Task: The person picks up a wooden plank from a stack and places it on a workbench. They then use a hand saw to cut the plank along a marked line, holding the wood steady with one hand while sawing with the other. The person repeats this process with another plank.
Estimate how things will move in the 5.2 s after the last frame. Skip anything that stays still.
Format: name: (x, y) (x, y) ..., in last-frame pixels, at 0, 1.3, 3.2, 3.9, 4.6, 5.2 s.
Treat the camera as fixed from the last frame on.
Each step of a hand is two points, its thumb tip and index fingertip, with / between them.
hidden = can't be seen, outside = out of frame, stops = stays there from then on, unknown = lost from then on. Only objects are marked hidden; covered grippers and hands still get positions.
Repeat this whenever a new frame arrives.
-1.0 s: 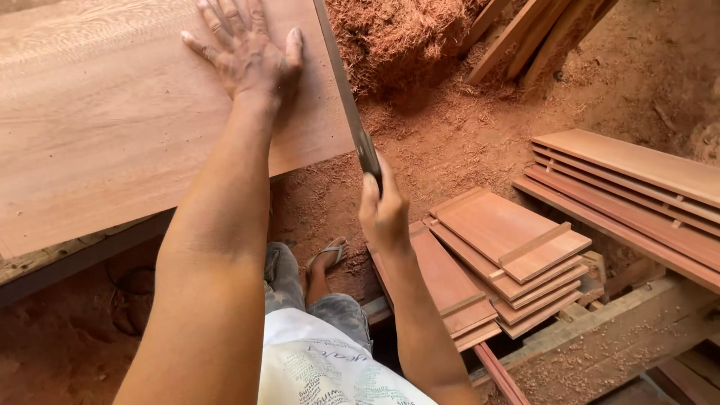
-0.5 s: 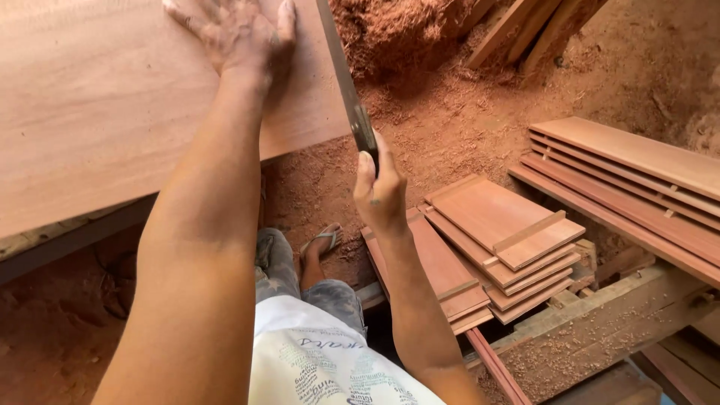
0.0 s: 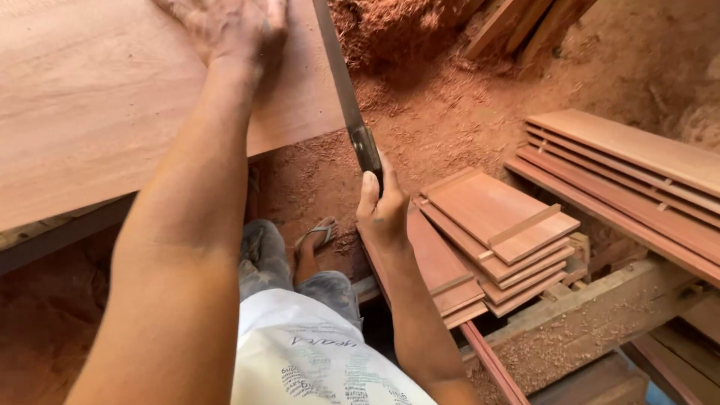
hand saw with black handle: (341, 77) (363, 129) (460, 333) (425, 274) (409, 241) (405, 233)
wide pale wooden panel: (135, 81) (142, 87) hidden (287, 202) (47, 123) outside
left hand: outside (297, 5)/outside unknown
right hand: (371, 168)/(375, 141) (394, 245)/(400, 221) (452, 350)/(456, 343) (415, 316)/(419, 307) (421, 285)/(426, 276) (421, 278)/(423, 271)

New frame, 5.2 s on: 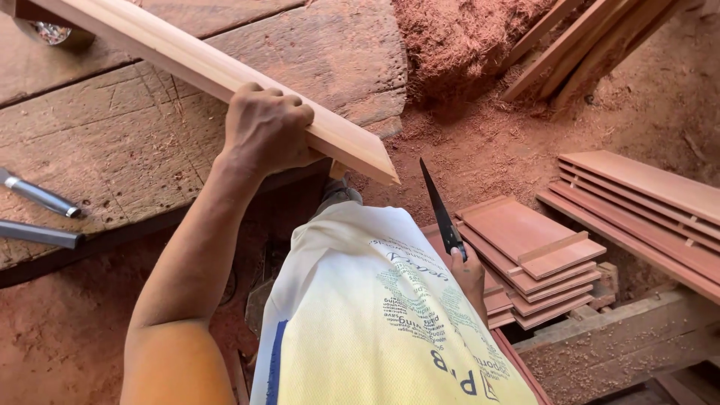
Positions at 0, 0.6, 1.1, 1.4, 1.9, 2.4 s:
hand saw with black handle: (441, 210) (431, 208) (448, 205) (523, 172) (479, 184) (485, 276)
wide pale wooden panel: (202, 68) (199, 70) (193, 71) (219, 96) (214, 108) (194, 85)
left hand: (323, 147)/(295, 126) (319, 147)/(301, 129) (327, 152)/(302, 131) (302, 158)/(299, 152) (295, 159)/(299, 149) (296, 118)/(295, 113)
right hand: (455, 249)/(456, 246) (445, 245)/(447, 241) (461, 255)/(466, 248) (490, 272)/(517, 253) (486, 289)/(496, 264) (478, 293)/(496, 276)

